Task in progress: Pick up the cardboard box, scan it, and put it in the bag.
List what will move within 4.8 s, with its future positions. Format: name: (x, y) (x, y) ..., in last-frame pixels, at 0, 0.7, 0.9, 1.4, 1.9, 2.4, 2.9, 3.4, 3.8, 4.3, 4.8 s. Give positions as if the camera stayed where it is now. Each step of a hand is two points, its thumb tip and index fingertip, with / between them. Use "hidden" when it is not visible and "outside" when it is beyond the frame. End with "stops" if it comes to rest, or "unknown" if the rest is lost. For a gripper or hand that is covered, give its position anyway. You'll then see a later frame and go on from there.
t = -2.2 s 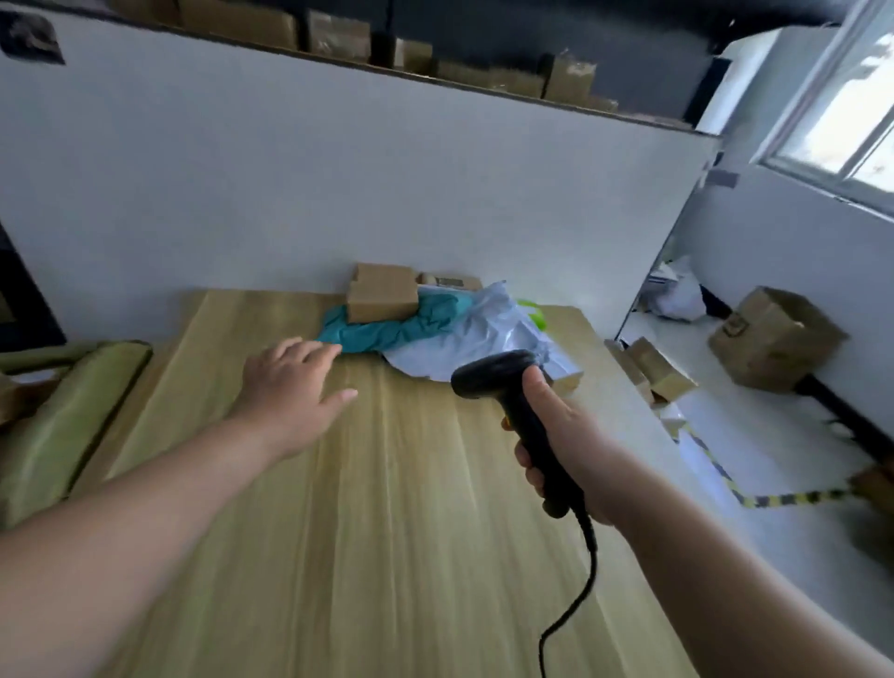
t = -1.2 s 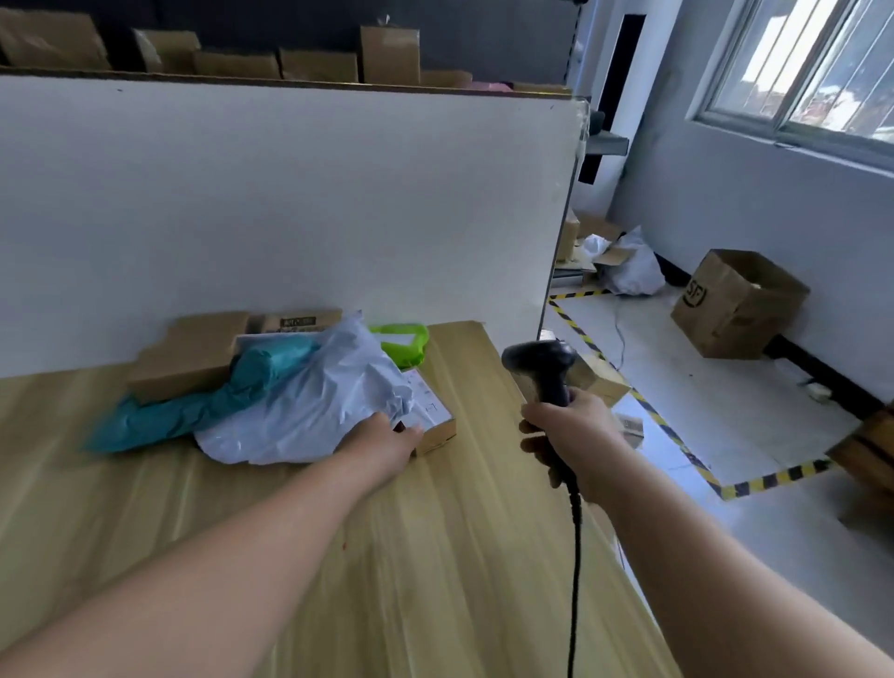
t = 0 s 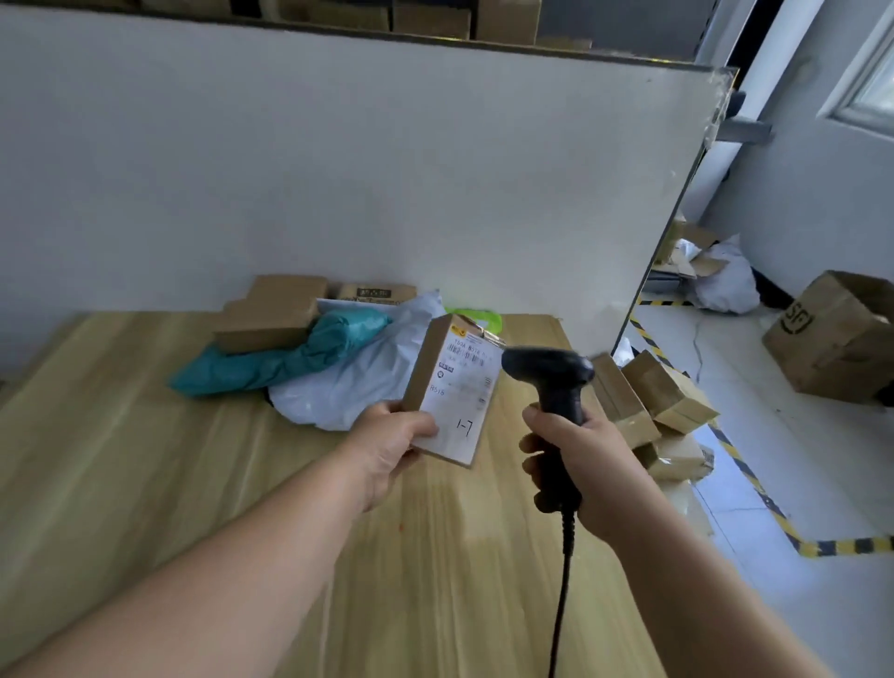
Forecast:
black barcode scanner: (557, 405) hidden hidden outside outside outside outside outside outside outside outside
cardboard box marked 1-7: (454, 389) (119, 539) (132, 549) (192, 512) (183, 491) (187, 482) (155, 483) outside outside outside outside
left hand: (433, 433)/(434, 412) outside outside outside outside outside/(27, 660) outside outside outside outside outside

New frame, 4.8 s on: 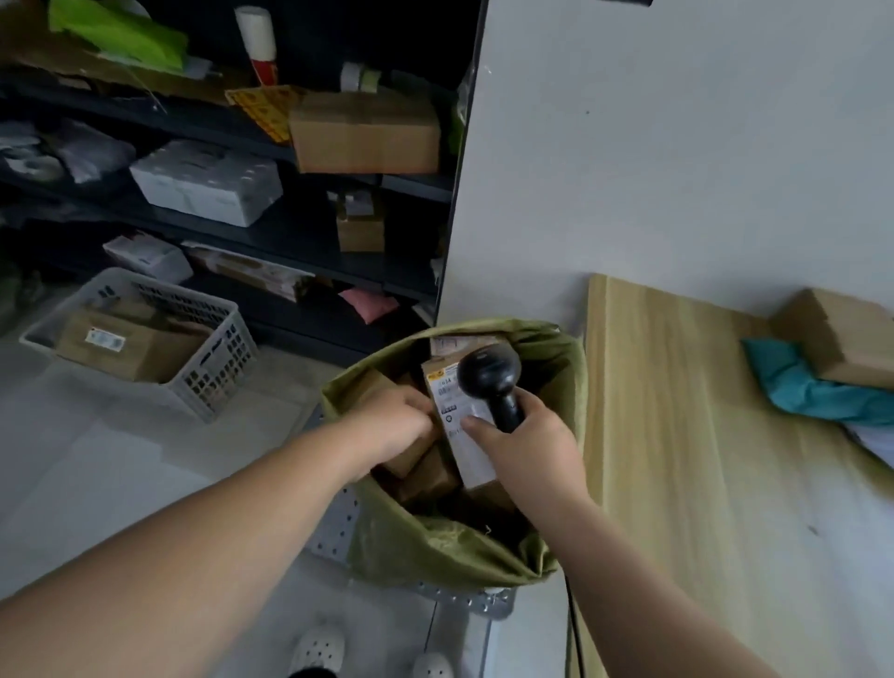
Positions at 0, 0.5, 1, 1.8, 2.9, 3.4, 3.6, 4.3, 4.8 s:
black barcode scanner: (499, 394) (455, 383) (484, 383) (564, 401) outside hidden hidden outside outside
cardboard box marked 1-7: (461, 412) (423, 404) (432, 399) (450, 464) (407, 466) stops
olive green woven sack: (454, 468) (463, 458) (461, 456) (455, 446) stops
left hand: (426, 420)/(438, 406) (369, 351)/(355, 366) (370, 335)/(359, 353) (473, 424)/(472, 370) (587, 574)/(599, 504) outside outside outside outside/(838, 349)
right hand: (461, 409)/(493, 384) (425, 400)/(440, 390) (450, 394)/(460, 394) (527, 406)/(535, 419) outside unknown

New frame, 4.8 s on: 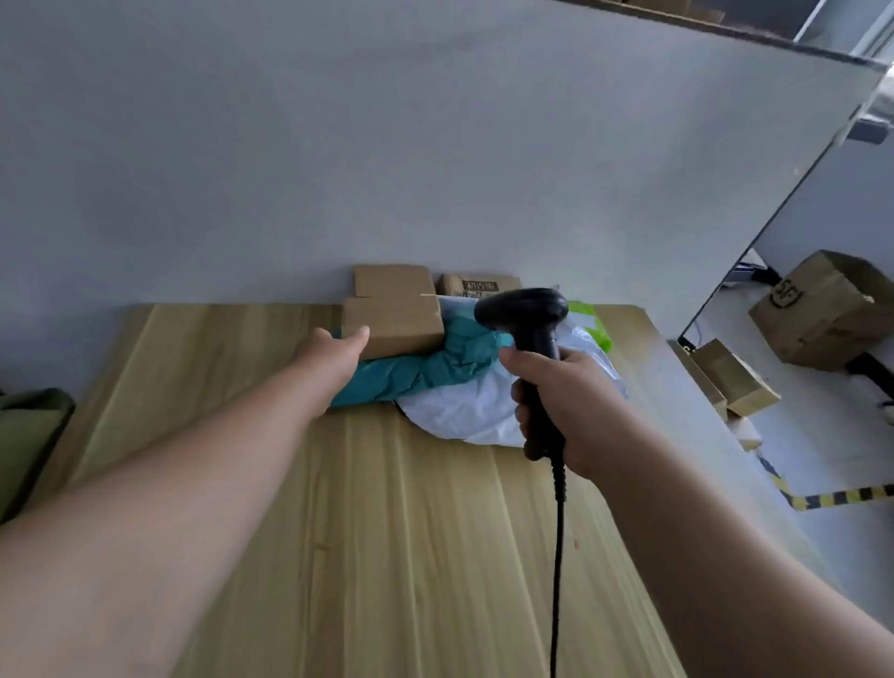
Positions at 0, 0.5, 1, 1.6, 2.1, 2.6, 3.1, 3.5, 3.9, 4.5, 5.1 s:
black barcode scanner: (535, 347) (500, 352) (553, 376) (698, 595) outside outside outside outside outside (322, 497) (519, 230)
cardboard box with white label: (394, 324) (396, 328) (427, 375) (558, 614) (273, 674) outside outside outside outside outside outside
left hand: (362, 323)/(323, 332) (385, 333)/(365, 345) (399, 421)/(369, 367) (520, 600)/(475, 572) outside outside outside outside outside (119, 458)/(79, 394) (399, 294)/(366, 252)
right hand: (500, 354)/(516, 371) (472, 356)/(488, 369) (513, 373)/(521, 389) (618, 626)/(611, 596) outside unknown

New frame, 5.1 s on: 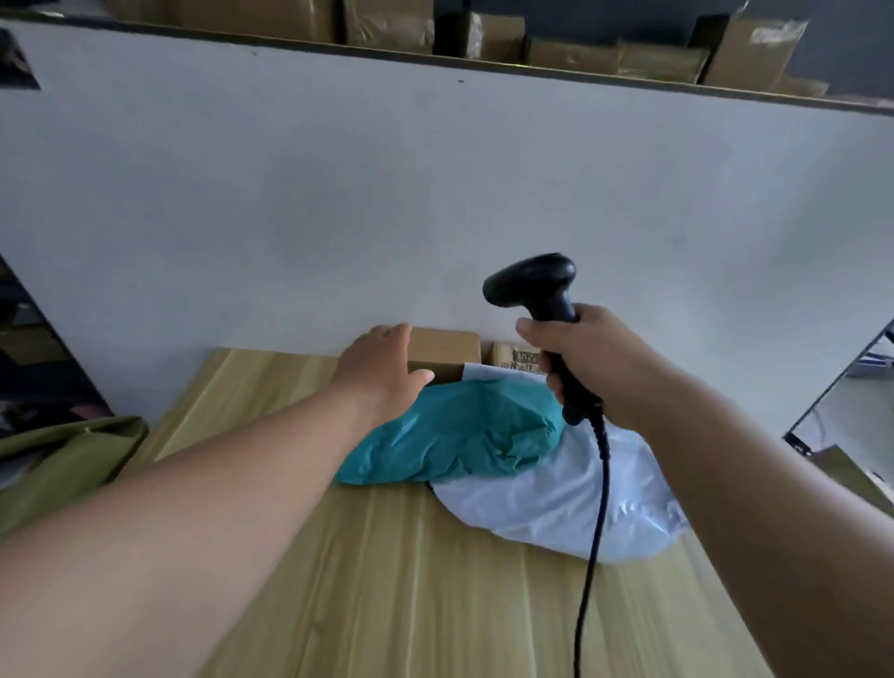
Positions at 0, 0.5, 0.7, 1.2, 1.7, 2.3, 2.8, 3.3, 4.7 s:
black barcode scanner: (550, 315) (541, 353) (537, 362) (541, 380) (455, 439) (14, 572) outside outside outside
cardboard box marked 1-6: (441, 354) (448, 355) (444, 359) (419, 365) (355, 403) (55, 516) outside outside outside
left hand: (429, 366)/(404, 322) (437, 377)/(431, 318) (434, 388)/(430, 323) (425, 375)/(383, 334) (298, 394)/(328, 431) outside outside outside outside
right hand: (516, 323)/(537, 339) (517, 349)/(524, 363) (513, 358)/(522, 371) (512, 382)/(526, 397) (402, 447)/(421, 459) outside outside outside outside

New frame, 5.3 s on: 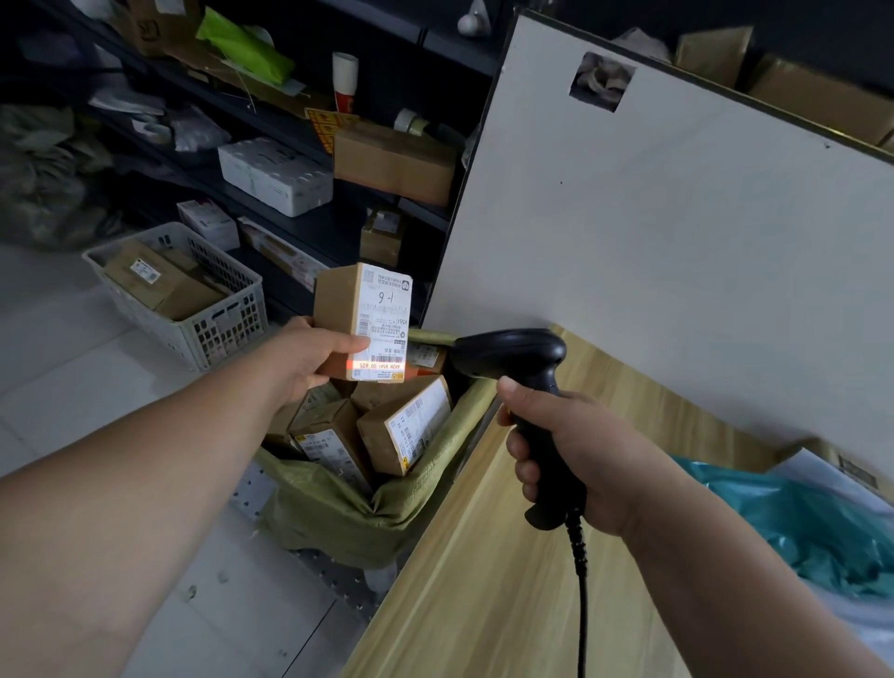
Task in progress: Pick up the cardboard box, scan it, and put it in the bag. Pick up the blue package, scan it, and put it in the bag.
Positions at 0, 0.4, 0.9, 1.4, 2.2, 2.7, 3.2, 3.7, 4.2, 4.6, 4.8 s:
black barcode scanner: (534, 400) (531, 393) (529, 392) (539, 424) (641, 476) outside outside outside outside outside (887, 676)
cardboard box marked 1-6: (363, 323) (380, 326) (365, 328) (393, 367) (364, 352) stops
teal plastic mailer package: (796, 524) (796, 524) (796, 524) (796, 524) (796, 524) (796, 524) (769, 522) (793, 518) (645, 579) (630, 573) (622, 509)
left hand: (370, 349)/(341, 326) (382, 355)/(357, 327) (372, 359)/(320, 307) (397, 383)/(389, 354) (463, 398)/(449, 348) (739, 554)/(727, 480) (734, 572)/(737, 500) (758, 539)/(773, 530) (656, 588)/(620, 572) (653, 534)/(642, 532) (662, 488)/(654, 479)
right hand: (492, 381)/(495, 420) (487, 372)/(496, 413) (490, 373)/(492, 409) (512, 408)/(507, 439) (609, 455)/(601, 485) outside outside outside outside (826, 659)/outside outside/(815, 659)

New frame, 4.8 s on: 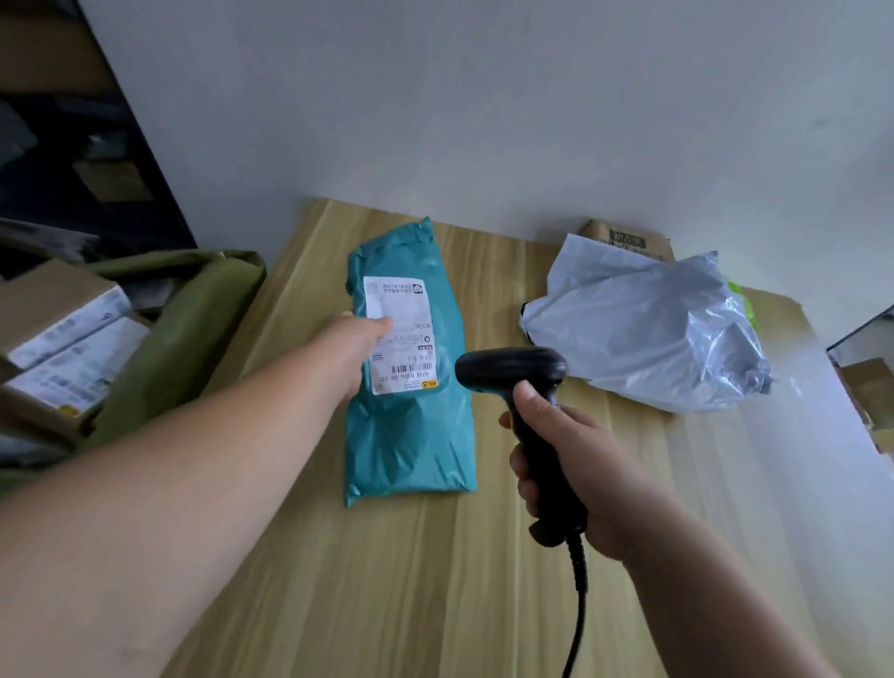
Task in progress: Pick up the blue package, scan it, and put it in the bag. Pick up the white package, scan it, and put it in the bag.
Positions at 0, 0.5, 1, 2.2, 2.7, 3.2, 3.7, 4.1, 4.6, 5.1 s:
black barcode scanner: (534, 417) (415, 280) (196, 230) (341, 316) (849, 415) (861, 395) (768, 363) (814, 362) (842, 446) (727, 573)
teal plastic mailer package: (408, 363) (314, 259) (227, 260) (145, 297) stops
white plastic mailer package: (654, 333) (654, 333) (654, 333) (654, 333) (654, 333) (654, 333) (637, 336) (644, 332) (569, 363) (533, 486)
left hand: (390, 326)/(386, 320) (260, 203)/(258, 194) (117, 181)/(117, 168) (218, 301)/(199, 223) (582, 354)/(565, 275) (642, 330)/(611, 277) (610, 338)/(564, 302) (596, 326)/(598, 319) (487, 422)/(509, 407) (466, 456)/(463, 402)
right hand: (513, 390)/(498, 429) (382, 197)/(389, 318) (93, 130)/(209, 280) (304, 257)/(327, 345) (854, 362)/(793, 425) (872, 354)/(808, 398) (796, 339)/(721, 375) (840, 328)/(758, 372) outside/(748, 445) (748, 539)/(662, 559)

